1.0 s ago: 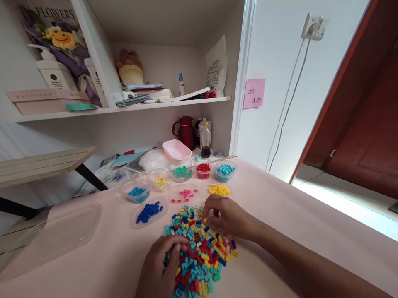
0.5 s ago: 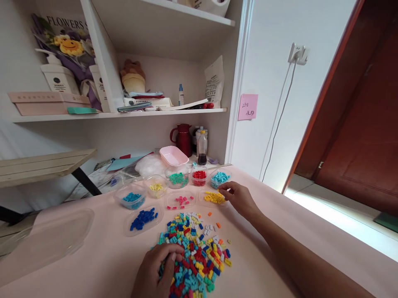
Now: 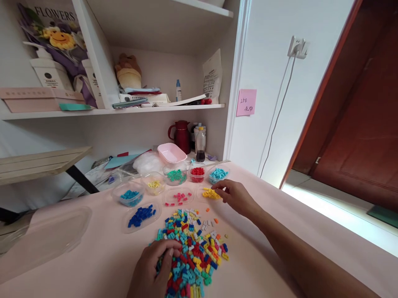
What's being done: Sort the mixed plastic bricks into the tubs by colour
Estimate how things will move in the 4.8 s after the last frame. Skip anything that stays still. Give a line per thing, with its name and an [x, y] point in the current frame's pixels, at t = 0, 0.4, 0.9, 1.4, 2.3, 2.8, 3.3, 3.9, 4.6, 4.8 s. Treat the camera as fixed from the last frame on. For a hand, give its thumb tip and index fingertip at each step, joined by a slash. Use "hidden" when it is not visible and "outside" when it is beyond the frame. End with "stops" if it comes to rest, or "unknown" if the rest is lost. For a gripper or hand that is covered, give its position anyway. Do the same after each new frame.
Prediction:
yellow brick: hidden hidden hidden hidden hidden hidden [204, 220] [214, 190] hidden hidden
right hand: [218, 193]/[213, 193] [219, 230]/[215, 230] [219, 231]/[215, 233] [213, 232]/[204, 236] [213, 237]/[207, 238] [210, 233]/[201, 236] [211, 220]/[204, 220] [217, 192]/[214, 190] [216, 229]/[213, 232] [221, 244]/[215, 242]

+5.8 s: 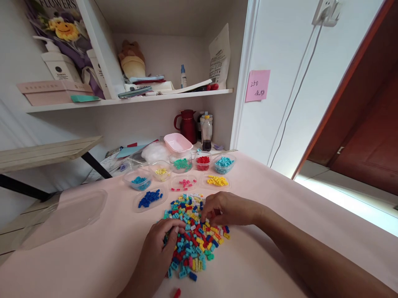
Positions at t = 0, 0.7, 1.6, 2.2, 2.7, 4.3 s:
right hand: [215, 225]/[204, 225] [213, 224]/[208, 225] [224, 174]/[223, 174] [224, 175]/[223, 176] [223, 208]/[221, 209] [214, 227]/[208, 226]

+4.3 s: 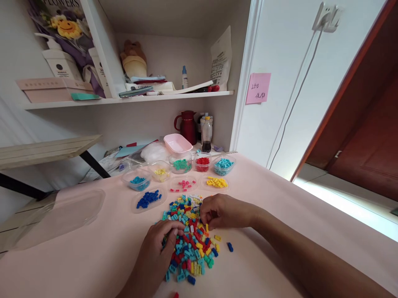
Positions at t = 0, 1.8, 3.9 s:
right hand: [213, 229]/[207, 228] [224, 185]/[220, 183] outside

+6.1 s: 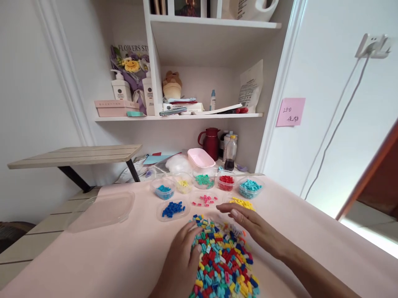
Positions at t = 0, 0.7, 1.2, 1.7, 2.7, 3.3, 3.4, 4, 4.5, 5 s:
pale yellow brick: hidden hidden hidden hidden hidden hidden hidden hidden [223, 223] [216, 246]
left hand: [197, 245]/[202, 230] [194, 241]/[199, 229] [198, 243]/[203, 233] [198, 244]/[203, 234] [200, 246]/[204, 236] [200, 246]/[204, 235] [200, 246]/[204, 236] [200, 247]/[205, 237] [204, 249]/[214, 234] [206, 251]/[212, 237]
right hand: [233, 213]/[219, 210] [245, 220]/[236, 222] [240, 216]/[229, 213] [230, 226]/[221, 221] [229, 227]/[220, 225] [234, 222]/[222, 219] [237, 217]/[227, 215] [236, 227]/[230, 226] [229, 224]/[224, 224] [221, 247]/[218, 252]

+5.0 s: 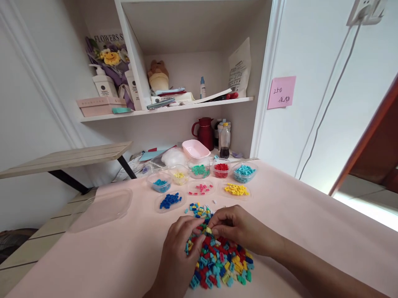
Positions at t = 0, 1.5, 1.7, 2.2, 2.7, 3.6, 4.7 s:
pale yellow brick: [208, 230] [206, 233] [206, 234] [206, 232] [212, 214] [190, 167] hidden
left hand: [199, 235]/[204, 222] [202, 235]/[206, 236] [202, 236]/[206, 236] [202, 237]/[206, 238] [195, 229]/[197, 228] [178, 216]/[184, 221] [183, 221]/[187, 220]
right hand: [212, 231]/[210, 235] [207, 243]/[209, 238] [207, 243]/[209, 238] [207, 241]/[209, 234] [216, 216]/[215, 215] [191, 169]/[191, 169] [221, 193]/[211, 194]

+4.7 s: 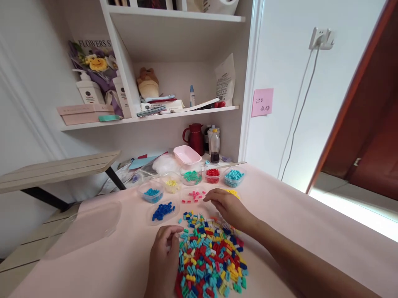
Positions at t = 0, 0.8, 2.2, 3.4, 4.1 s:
left hand: [178, 234]/[182, 232] [182, 237]/[188, 235] [183, 239]/[190, 237] [193, 247]/[199, 238] [193, 247]/[199, 243]
right hand: [214, 201]/[204, 202] [218, 223]/[210, 223] [217, 239]/[212, 237] [203, 240]/[201, 241] [202, 241]/[203, 250]

